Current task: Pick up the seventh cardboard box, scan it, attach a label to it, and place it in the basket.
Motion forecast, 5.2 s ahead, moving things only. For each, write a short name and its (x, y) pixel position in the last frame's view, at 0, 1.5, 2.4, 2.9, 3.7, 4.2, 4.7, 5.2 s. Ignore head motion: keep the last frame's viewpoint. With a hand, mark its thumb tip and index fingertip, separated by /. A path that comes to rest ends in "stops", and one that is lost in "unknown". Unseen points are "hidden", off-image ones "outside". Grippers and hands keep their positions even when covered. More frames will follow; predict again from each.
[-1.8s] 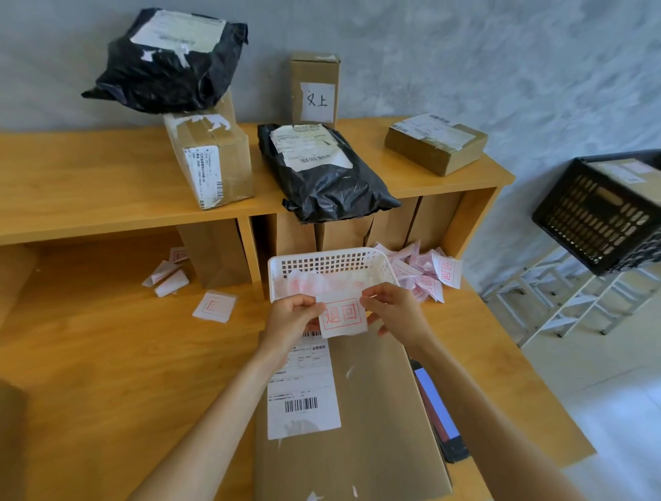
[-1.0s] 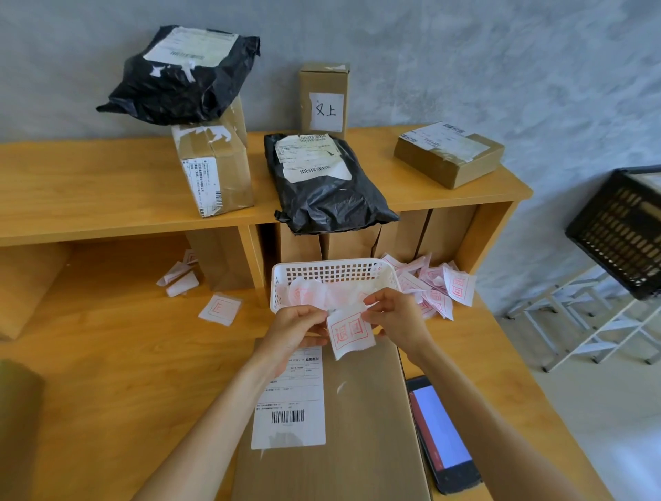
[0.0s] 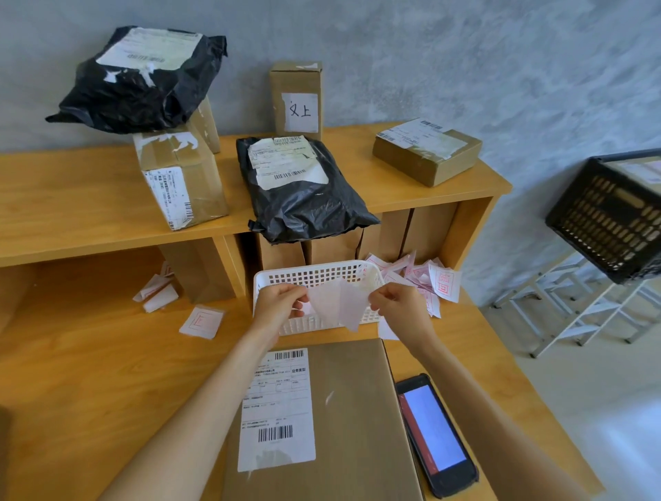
white label with red stamp: (354, 305) (343, 315) (335, 354) (344, 369) stops
left hand: (305, 289)/(307, 292) (349, 321)/(341, 322) (319, 354)/(317, 351) (339, 377)/(327, 367) (333, 381)/(333, 357) (336, 377)/(332, 340) (317, 375)/(313, 354) (277, 370)/(255, 336)
right hand: (373, 295)/(368, 301) (353, 304)/(345, 307) (360, 348)/(363, 359) (358, 368)/(370, 367) (348, 369)/(348, 351) (344, 375)/(345, 351) (359, 379)/(354, 341) (368, 390)/(396, 345)

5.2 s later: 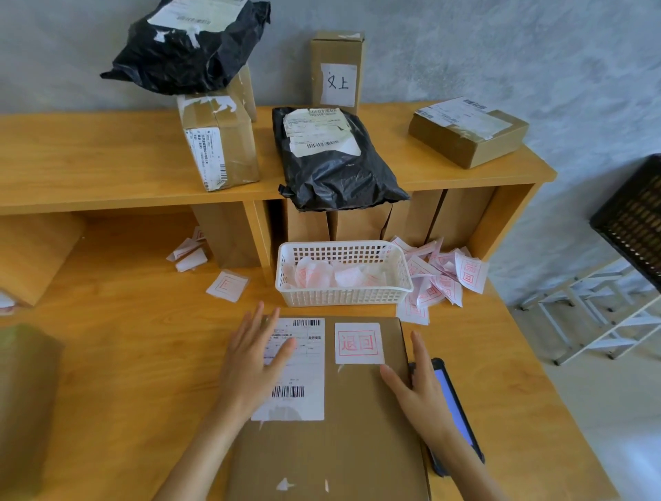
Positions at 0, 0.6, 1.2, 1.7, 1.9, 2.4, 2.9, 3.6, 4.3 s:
flat cardboard box with shipping label: (330, 403) (332, 412) (595, 470) hidden hidden hidden outside outside outside
white label with red stamp: (358, 343) (358, 345) (655, 303) hidden hidden hidden hidden outside outside
left hand: (294, 334)/(276, 301) (273, 376)/(273, 375) (430, 307)/(433, 276) unknown
right hand: (380, 365)/(413, 326) (382, 386)/(402, 346) outside unknown

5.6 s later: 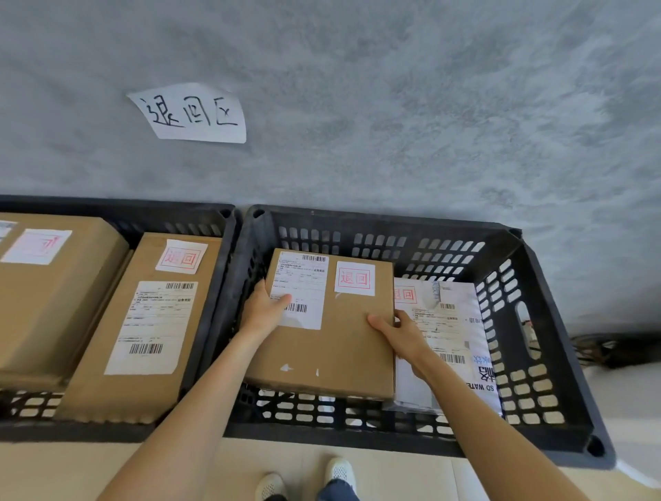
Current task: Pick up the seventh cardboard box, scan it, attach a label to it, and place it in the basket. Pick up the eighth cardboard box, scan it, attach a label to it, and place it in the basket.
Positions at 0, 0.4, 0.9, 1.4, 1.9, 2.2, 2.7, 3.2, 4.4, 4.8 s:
left hand: (286, 295)/(274, 283) (285, 255)/(267, 229) outside unknown
right hand: (369, 315)/(385, 310) (369, 279)/(393, 250) outside unknown

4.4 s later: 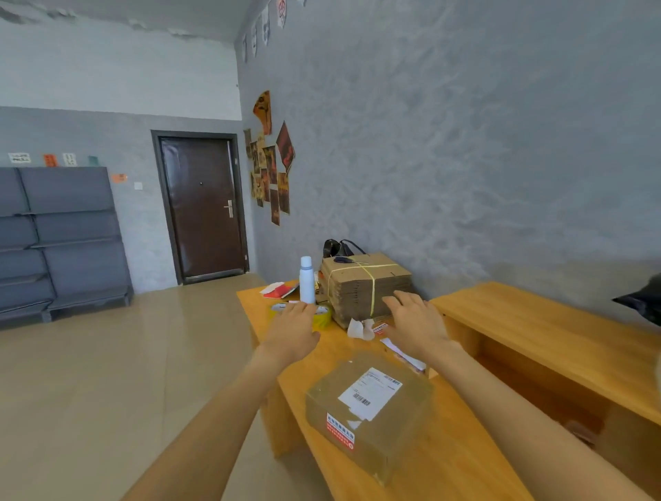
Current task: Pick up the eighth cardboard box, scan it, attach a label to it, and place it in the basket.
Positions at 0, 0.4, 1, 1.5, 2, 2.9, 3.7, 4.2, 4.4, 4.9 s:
taped cardboard box with red side sticker: (369, 405) (369, 405) (365, 407) (379, 387) (479, 462) outside outside outside outside outside
left hand: (320, 327)/(316, 305) (329, 350)/(325, 333) (340, 364)/(343, 375) (348, 345)/(356, 358) (443, 383)/(450, 403) outside outside outside outside outside
right hand: (382, 317)/(383, 292) (395, 358)/(400, 339) (401, 396)/(429, 409) (411, 386)/(428, 392) (526, 480)/outside outside outside outside outside outside

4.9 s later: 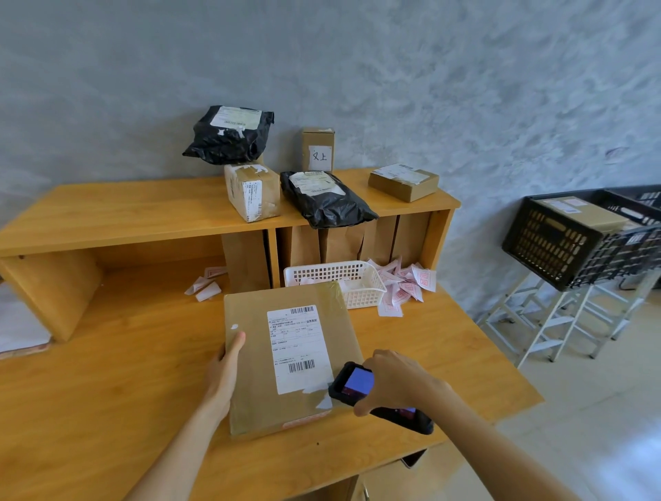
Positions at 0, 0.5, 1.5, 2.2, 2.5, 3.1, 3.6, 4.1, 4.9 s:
taped cardboard box with red side sticker: (292, 356) (290, 361) (301, 369) (332, 361) (350, 348) stops
black handheld scanner: (380, 398) (377, 406) (384, 410) (416, 362) (423, 351) (418, 343) stops
white label with red stamp: hidden hidden hidden hidden hidden hidden hidden (404, 275) (386, 269)
left hand: (242, 331)/(244, 340) (240, 336)/(240, 345) (257, 339)/(265, 361) (293, 318)/(276, 303) (351, 307)/(343, 294) (370, 303)/(358, 298) (380, 303)/(369, 297) (379, 304)/(369, 296) (370, 289)/(367, 283)
right hand: (352, 408)/(368, 377) (347, 415)/(366, 383) (357, 416)/(383, 390) (387, 346)/(419, 344) (398, 335)/(427, 329) (396, 316)/(418, 323) (420, 293)/(419, 299) (399, 275)/(402, 282) (398, 264)/(397, 263)

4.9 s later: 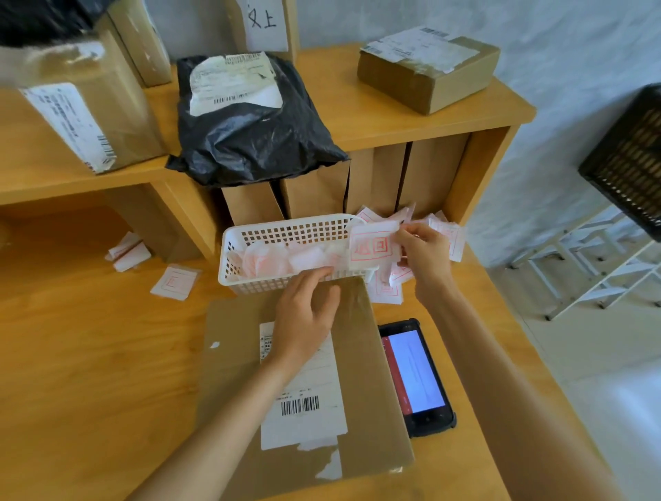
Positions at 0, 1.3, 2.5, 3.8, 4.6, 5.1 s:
white label with red stamp: (374, 244) (295, 291) (325, 274) (236, 305) (238, 318) (243, 317)
left hand: (337, 285)/(336, 270) (275, 278)/(282, 289) (258, 240)/(257, 235) (219, 315)/(214, 315) (223, 330)/(199, 326) (220, 297)/(213, 314)
right hand: (396, 233)/(394, 236) (305, 280)/(303, 249) (334, 256)/(331, 253) (266, 313)/(272, 323) (259, 329)/(278, 327) (265, 300)/(279, 315)

